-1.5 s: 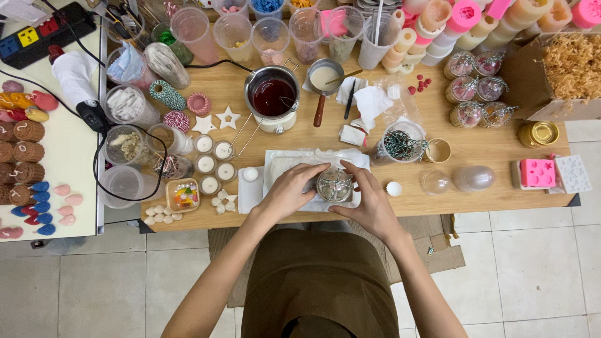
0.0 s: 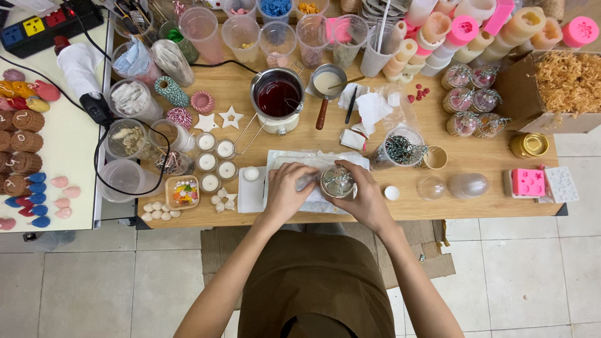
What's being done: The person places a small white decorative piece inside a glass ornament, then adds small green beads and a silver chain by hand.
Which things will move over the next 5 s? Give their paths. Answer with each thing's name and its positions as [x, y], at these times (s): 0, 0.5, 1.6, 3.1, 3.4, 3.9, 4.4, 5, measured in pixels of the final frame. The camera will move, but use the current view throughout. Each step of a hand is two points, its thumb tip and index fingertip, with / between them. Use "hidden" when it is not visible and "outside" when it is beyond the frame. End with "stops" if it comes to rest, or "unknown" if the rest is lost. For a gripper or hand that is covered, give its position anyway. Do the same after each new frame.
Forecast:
left hand: [315, 183]/[315, 174] [309, 183]/[307, 178] [330, 175]/[325, 174] [326, 186]/[323, 183] [328, 186]/[321, 185] [334, 177]/[337, 174] [335, 178]/[329, 170] [338, 178]/[340, 174]
right hand: [328, 198]/[338, 162] [356, 186]/[348, 158] [357, 167]/[357, 166] [359, 166]/[358, 165] [360, 168]/[358, 166] [356, 174]/[351, 161] [351, 173]/[348, 161] [346, 179]/[340, 169]

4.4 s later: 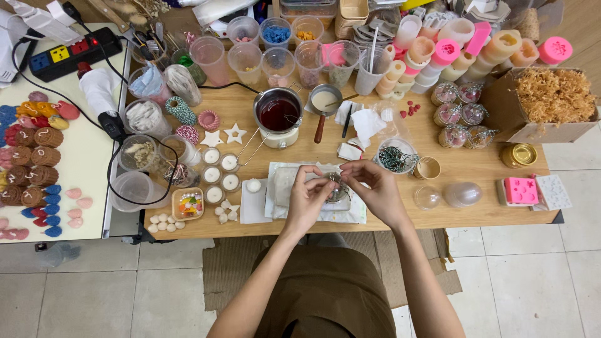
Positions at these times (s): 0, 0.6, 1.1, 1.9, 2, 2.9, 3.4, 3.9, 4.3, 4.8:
left hand: [331, 185]/[326, 179] [334, 185]/[336, 182] [333, 185]/[333, 183] [338, 194]/[335, 188] [338, 194]/[337, 190] [337, 193]/[336, 188] [328, 198]/[325, 201] [334, 204]/[318, 178] [326, 213]/[339, 193] [323, 219]/[323, 191]
right hand: [345, 179]/[343, 169] [341, 184]/[335, 176] [341, 185]/[341, 179] [344, 194]/[342, 183] [344, 193]/[344, 184] [347, 187]/[348, 183] [350, 186]/[352, 181] [346, 200]/[354, 171] [334, 214]/[349, 169] [328, 211]/[341, 173]

